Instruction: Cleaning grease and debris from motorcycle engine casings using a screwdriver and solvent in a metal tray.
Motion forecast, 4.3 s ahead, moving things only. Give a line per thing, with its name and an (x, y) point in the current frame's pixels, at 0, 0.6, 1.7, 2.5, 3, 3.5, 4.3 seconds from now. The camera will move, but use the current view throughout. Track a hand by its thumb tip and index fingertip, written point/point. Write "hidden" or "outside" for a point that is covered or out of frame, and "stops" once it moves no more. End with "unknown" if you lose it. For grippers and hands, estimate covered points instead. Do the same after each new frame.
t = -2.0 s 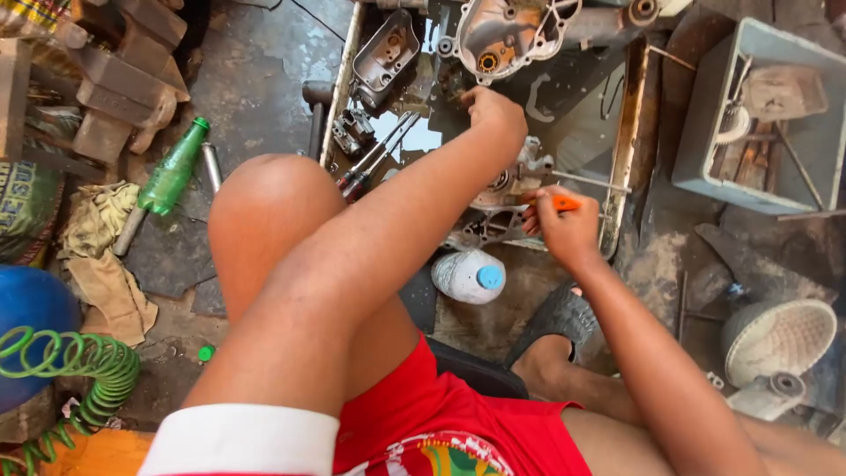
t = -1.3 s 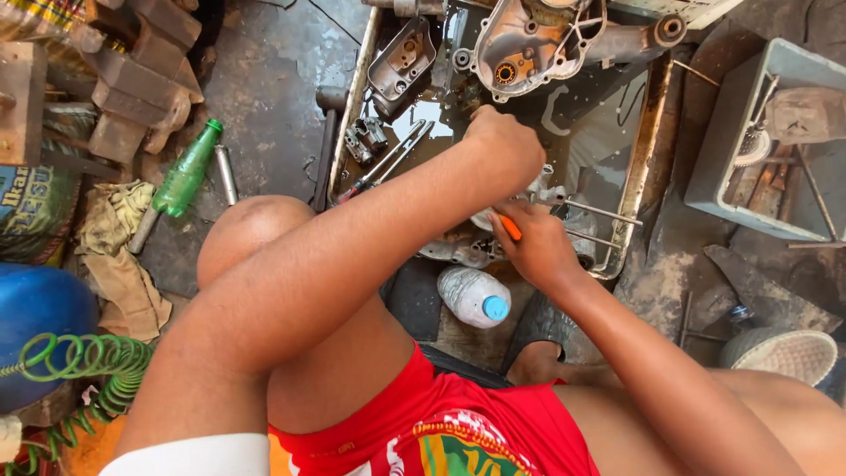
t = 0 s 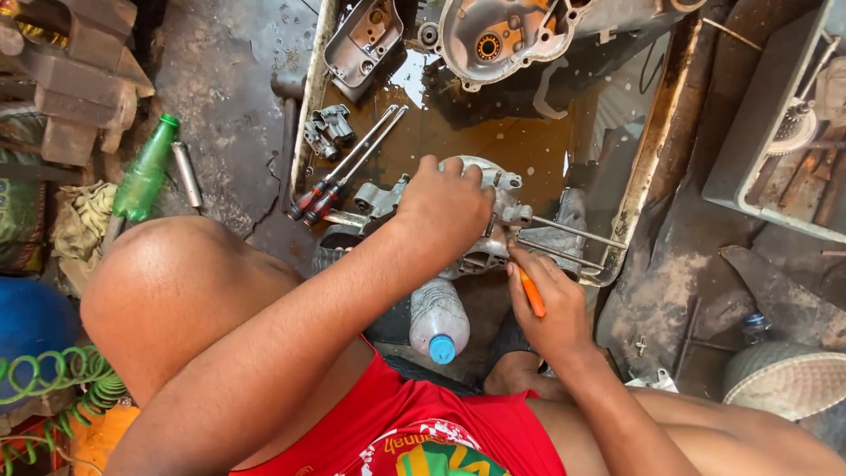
silver engine casing with long arm and studs: (469, 222) (463, 216) (449, 215) (412, 212) (391, 224) (382, 216) (390, 216)
orange-handled brush: (527, 284) (559, 242) (519, 188) (441, 275) hidden hidden hidden
left hand: (467, 208)/(478, 197) (449, 255)/(464, 238) (396, 280)/(415, 258) (345, 230)/(352, 210) (360, 223)/(367, 197) (349, 236)/(364, 209) (355, 227)/(363, 213)
right hand: (510, 265)/(503, 250) (567, 233)/(539, 225) (515, 175)/(486, 182) (423, 280)/(413, 268) (414, 273)/(408, 270) (419, 257)/(418, 255) (417, 263)/(421, 263)

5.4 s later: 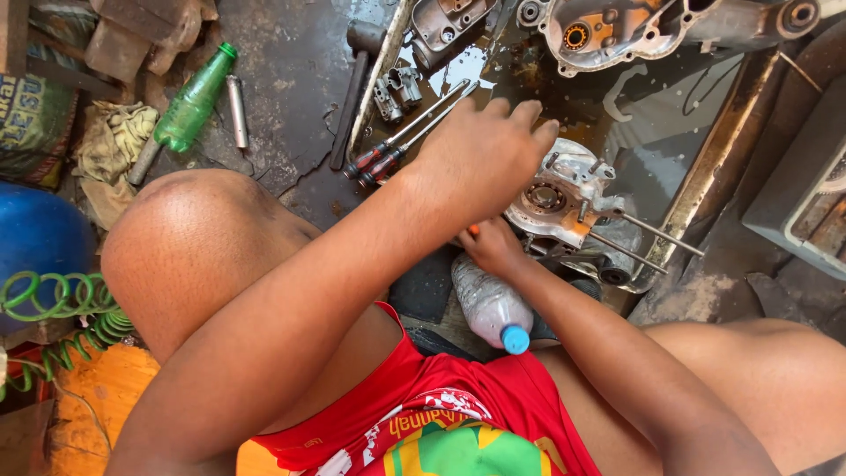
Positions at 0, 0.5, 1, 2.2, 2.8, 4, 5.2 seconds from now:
silver engine casing with long arm and studs: (549, 205) (556, 210) (554, 209) (548, 217) (534, 190) (548, 146) (545, 157)
orange-handled brush: (473, 231) (469, 216) (458, 247) (640, 312) (644, 284) (687, 246) (615, 250)
left hand: (524, 156)/(541, 131) (561, 188)/(576, 136) (552, 196)/(577, 133) (547, 185)/(572, 154) (575, 156)/(573, 120) (571, 87)/(578, 52) (511, 137)/(549, 86)
right hand: (458, 226)/(469, 231) (464, 217)/(451, 235) (453, 257)/(467, 258) (623, 309)/(618, 320) (633, 284)/(621, 275) (677, 245)/(672, 233) (609, 243)/(611, 253)

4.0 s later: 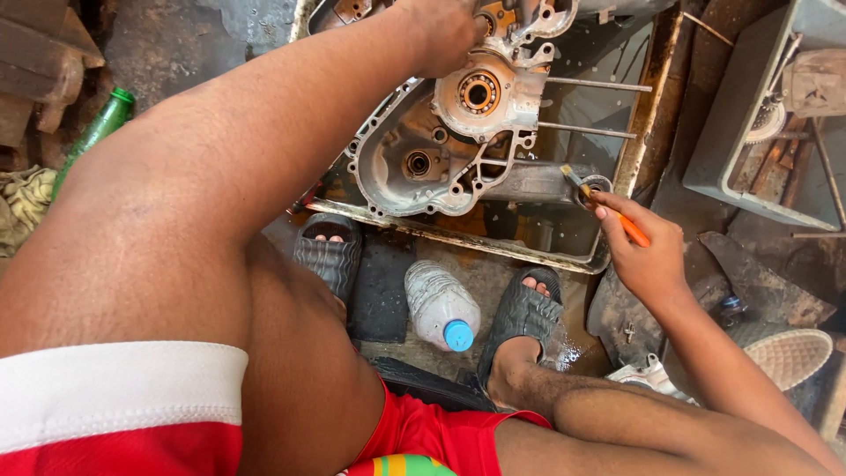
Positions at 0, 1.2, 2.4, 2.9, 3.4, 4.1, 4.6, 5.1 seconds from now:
silver engine casing with long arm and studs: (463, 132) (451, 142) (457, 132) (455, 144) (453, 190) (455, 214) (453, 218) (442, 225)
orange-handled brush: (608, 209) (541, 217) outside stops
left hand: (469, 67)/(470, 31) (410, 126)/(439, 68) (398, 115)/(387, 87) (408, 123)/(405, 103) (398, 184)/(391, 172) (366, 218)/(393, 159) (338, 185)/(358, 156) (333, 165)/(328, 153)
right hand: (601, 210)/(595, 199) (526, 220)/(532, 230) (584, 118)/(601, 98) (558, 139)/(587, 129) (547, 205)/(549, 228) (555, 246)/(556, 248) (554, 265)/(559, 259) (532, 294)/(545, 293)

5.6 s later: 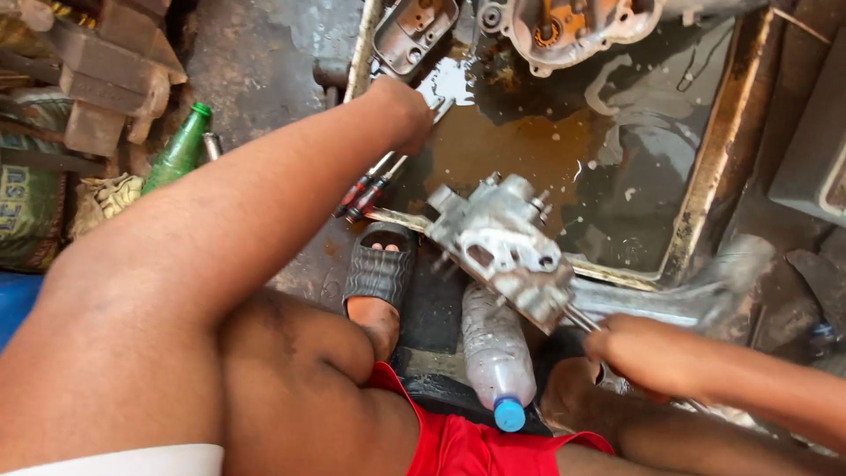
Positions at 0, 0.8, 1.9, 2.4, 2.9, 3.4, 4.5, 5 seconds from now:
silver engine casing with long arm and studs: (516, 258) (596, 254) (554, 175) (582, 199) (579, 204) (577, 213) (554, 221) (559, 192)
left hand: (411, 140)/(414, 131) (445, 89)/(441, 74) (467, 145)/(486, 98) (494, 189)/(509, 124) (542, 131)/(504, 136) (549, 135)/(505, 139) (517, 137)/(479, 190) (534, 115)/(482, 159)
right hand: (596, 351)/(608, 377) (732, 335)/(742, 305) (663, 222)/(677, 209) (646, 246)/(669, 235) (640, 257)/(650, 243) (621, 270)/(645, 245) (631, 285)/(625, 246) (605, 270)/(625, 236)

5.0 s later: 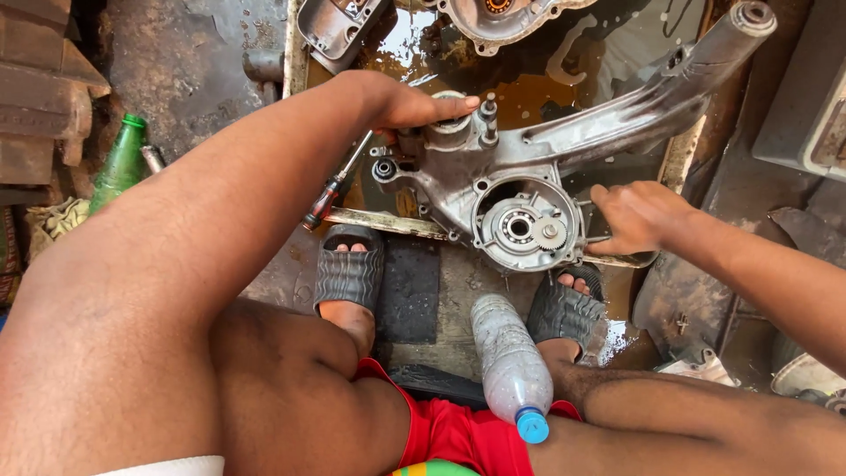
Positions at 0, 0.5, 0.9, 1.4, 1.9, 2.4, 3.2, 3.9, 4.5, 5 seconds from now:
silver engine casing with long arm and studs: (529, 175) (521, 159) (520, 132) (517, 130) (520, 135) (516, 154) (520, 155) (521, 153) stops
left hand: (483, 100)/(440, 147) (476, 90)/(423, 107) (476, 70)/(425, 51) (481, 63)/(418, 69) (482, 81)/(411, 102) (471, 112)/(431, 79) (456, 108)/(407, 118) (457, 109)/(399, 129) (468, 105)/(386, 137) (463, 102)/(403, 88)
right hand: (586, 249)/(607, 210) (575, 229)/(592, 187) (573, 203)/(584, 164) (572, 201)/(585, 157) (566, 207)/(581, 165) (576, 209)/(581, 177) (580, 221)/(587, 188) (575, 217)/(586, 185) (566, 216)/(573, 170) (569, 215)/(573, 165)

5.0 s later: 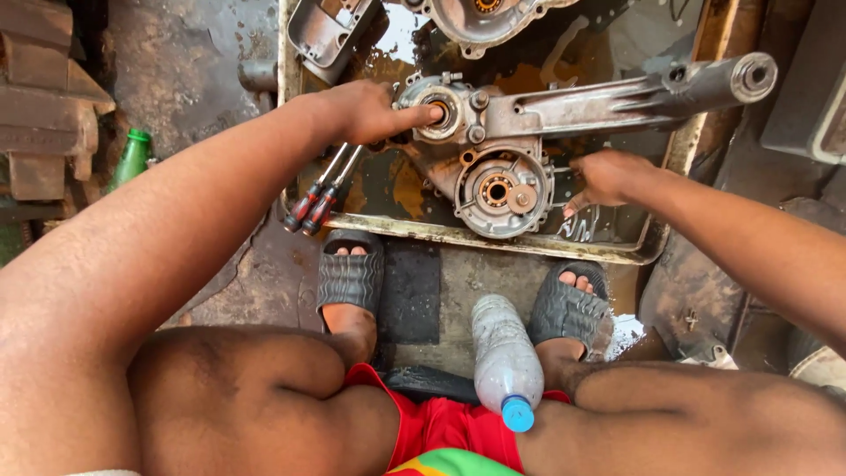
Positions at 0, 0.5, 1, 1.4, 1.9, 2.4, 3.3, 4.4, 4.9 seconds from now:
left hand: (444, 110)/(390, 96) (441, 113)/(394, 90) (440, 110)/(389, 81) (430, 119)/(384, 119) (439, 114)/(367, 100) (441, 108)/(391, 90) (457, 109)/(401, 101) (450, 108)/(397, 100) (443, 110)/(398, 71)
right hand: (566, 214)/(569, 163) (568, 216)/(571, 164) (563, 220)/(569, 168) (574, 211)/(590, 183) (579, 197)/(586, 172) (568, 201)/(588, 168) (572, 197)/(582, 157) (562, 227)/(574, 174) (578, 214)/(583, 153)

